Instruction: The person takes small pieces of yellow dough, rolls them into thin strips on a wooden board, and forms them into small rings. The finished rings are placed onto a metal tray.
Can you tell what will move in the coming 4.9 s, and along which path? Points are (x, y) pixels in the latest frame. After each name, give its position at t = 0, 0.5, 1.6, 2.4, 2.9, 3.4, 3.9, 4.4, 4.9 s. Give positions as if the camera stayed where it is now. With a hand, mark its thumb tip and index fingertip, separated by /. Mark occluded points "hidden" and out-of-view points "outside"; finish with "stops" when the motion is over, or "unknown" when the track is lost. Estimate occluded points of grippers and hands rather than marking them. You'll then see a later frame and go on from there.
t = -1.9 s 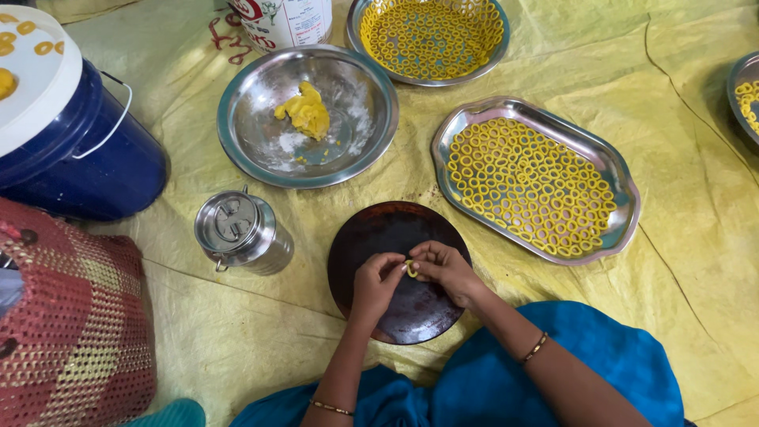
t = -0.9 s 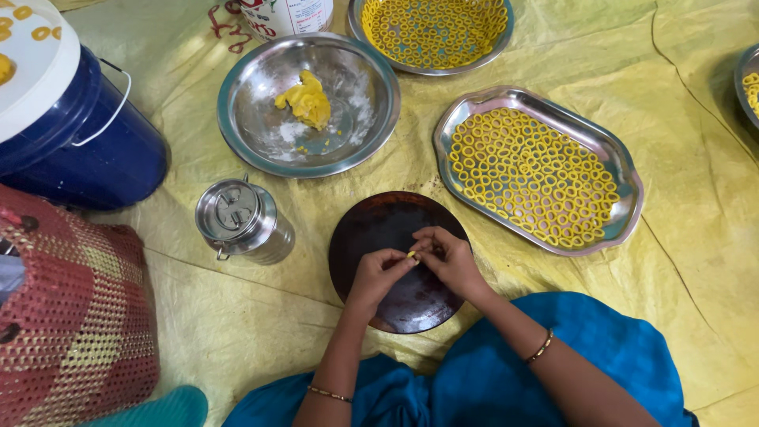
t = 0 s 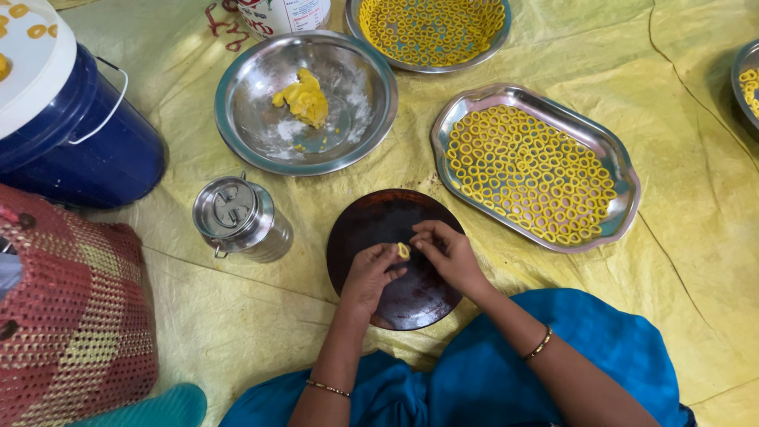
small yellow dough ring: (403, 250) (397, 243) stops
left hand: (397, 248)/(402, 251) (392, 246)/(399, 241) (385, 242)/(398, 241) (389, 247)/(395, 245) (384, 244)/(393, 243) (381, 242)/(392, 242) (385, 242)/(395, 242) (385, 244)/(391, 240) (392, 245)/(396, 238)
right hand: (419, 244)/(416, 229) (419, 242)/(416, 232) (416, 245)/(412, 238) (414, 247)/(411, 241) stops

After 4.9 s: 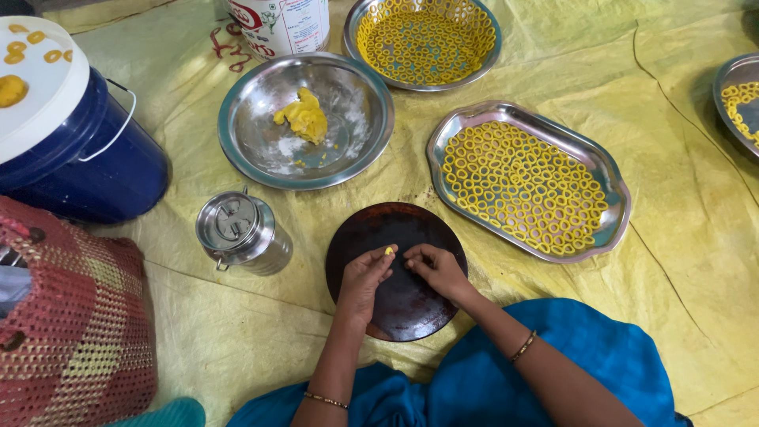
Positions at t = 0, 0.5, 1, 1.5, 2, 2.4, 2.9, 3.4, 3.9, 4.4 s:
small yellow dough ring: (389, 250) (388, 260) (386, 256) (387, 254) (386, 251) (386, 254) (386, 251) (389, 258) (402, 259) (474, 191)
left hand: (389, 255)/(393, 249) (380, 251)/(391, 251) (382, 253)/(392, 253) (382, 252)/(391, 253) (387, 254)/(392, 251) (380, 253)/(388, 253) (380, 251)/(389, 253) (389, 254)/(392, 259) (405, 270)/(402, 262) (393, 258)/(387, 249)
right hand: (412, 264)/(408, 257) (409, 261)/(404, 257) (407, 261)/(400, 257) (407, 261)/(400, 257) (407, 262)/(400, 258) (406, 263)/(399, 260) (405, 263)/(398, 260) (406, 263)/(397, 263) (411, 257)/(407, 261) (457, 182)/(459, 183)

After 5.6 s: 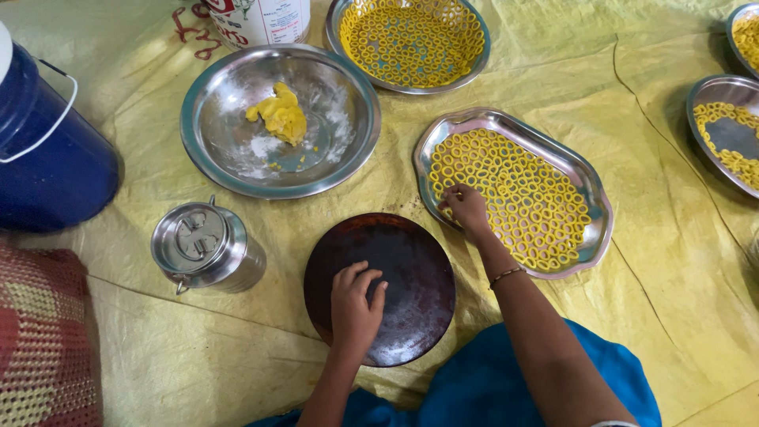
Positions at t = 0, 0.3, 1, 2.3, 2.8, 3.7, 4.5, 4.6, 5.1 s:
thin piece of yellow dough: hidden hidden hidden (369, 295) (391, 306) hidden hidden (399, 296) (402, 293)
left hand: (383, 284)/(378, 274) (384, 284)/(378, 275) (378, 281)/(373, 273) (374, 305)/(362, 300) (383, 274)/(360, 246) (428, 281)/(410, 237) (433, 297)/(414, 251) (414, 260)/(389, 220) (443, 336)/(431, 285)
right hand: (442, 190)/(442, 192) (443, 188)/(443, 187) (441, 185)/(442, 185) (443, 345)/(437, 326) (447, 308)/(449, 301) (442, 292)/(448, 288) stops

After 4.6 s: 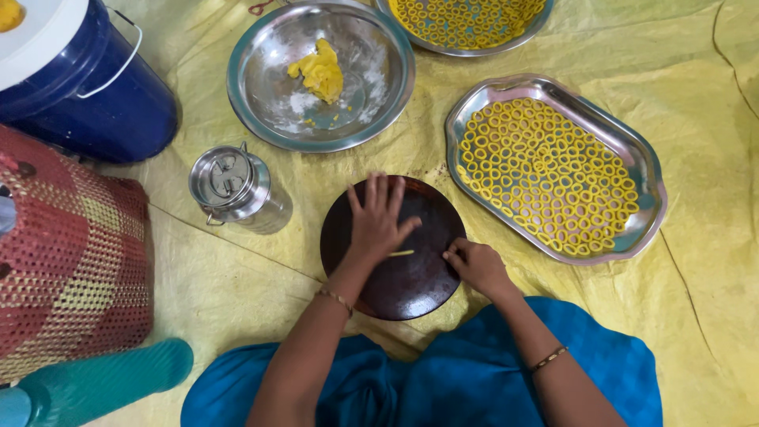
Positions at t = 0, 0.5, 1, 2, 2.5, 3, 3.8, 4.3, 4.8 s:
thin piece of yellow dough: (400, 253) (404, 250) (408, 248) (376, 277) (398, 252) (398, 250) (399, 247) (385, 252) (385, 246)
left hand: (419, 221)/(400, 179) (436, 296)/(432, 246) (431, 224)/(416, 181) (455, 296)/(453, 245) (424, 205)/(405, 166) (432, 264)/(421, 217) (414, 201)/(389, 165) (345, 259)/(333, 239) (368, 238)/(365, 228)
right hand: (445, 255)/(452, 255) (444, 255)/(453, 255) (447, 250)/(452, 252) (474, 222)/(485, 207) (474, 222)/(486, 207) (471, 223)/(476, 209) (473, 223)/(478, 210) (432, 252)/(429, 233) (410, 248)/(409, 244)

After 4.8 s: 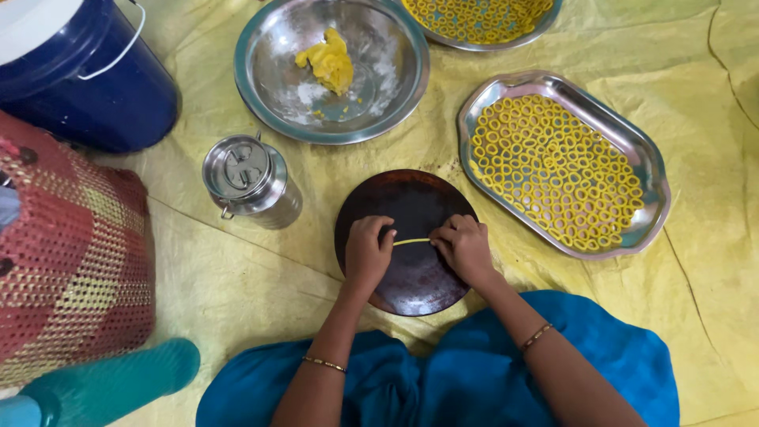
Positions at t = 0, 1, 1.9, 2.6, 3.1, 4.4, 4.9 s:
thin piece of yellow dough: (410, 241) (438, 236) (433, 243) (426, 247) (425, 255) (423, 247) (421, 247)
left hand: (393, 232)/(390, 222) (418, 241)/(429, 247) (427, 246)/(425, 240) (417, 244)/(425, 248) (420, 249)/(423, 254) (424, 247)/(423, 245) (414, 242)/(420, 246)
right hand: (435, 243)/(434, 238) (461, 231)/(456, 222) (441, 249)/(445, 219) (440, 243)/(433, 227) (430, 257)/(426, 250) (430, 247)/(431, 222) (437, 240)/(435, 223)

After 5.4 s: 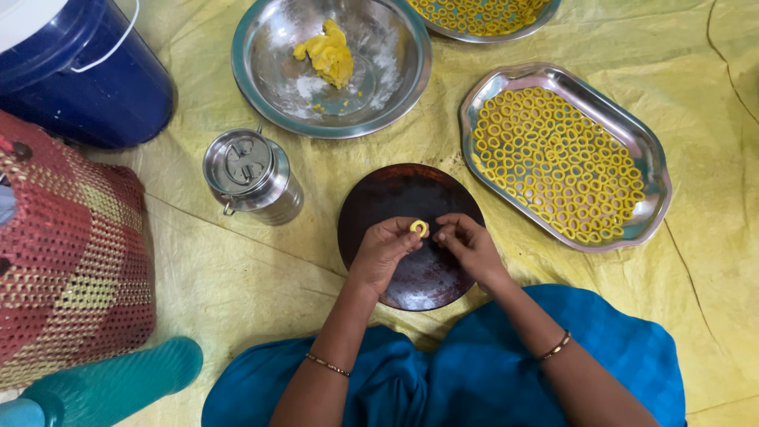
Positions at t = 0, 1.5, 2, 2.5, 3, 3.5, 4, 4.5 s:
left hand: (417, 233)/(421, 226) (408, 225)/(415, 226) (412, 230)/(416, 216) (401, 222)/(407, 224) (408, 228)/(413, 220) (410, 229)/(413, 222) (407, 227)/(413, 224) (403, 221)/(407, 225)

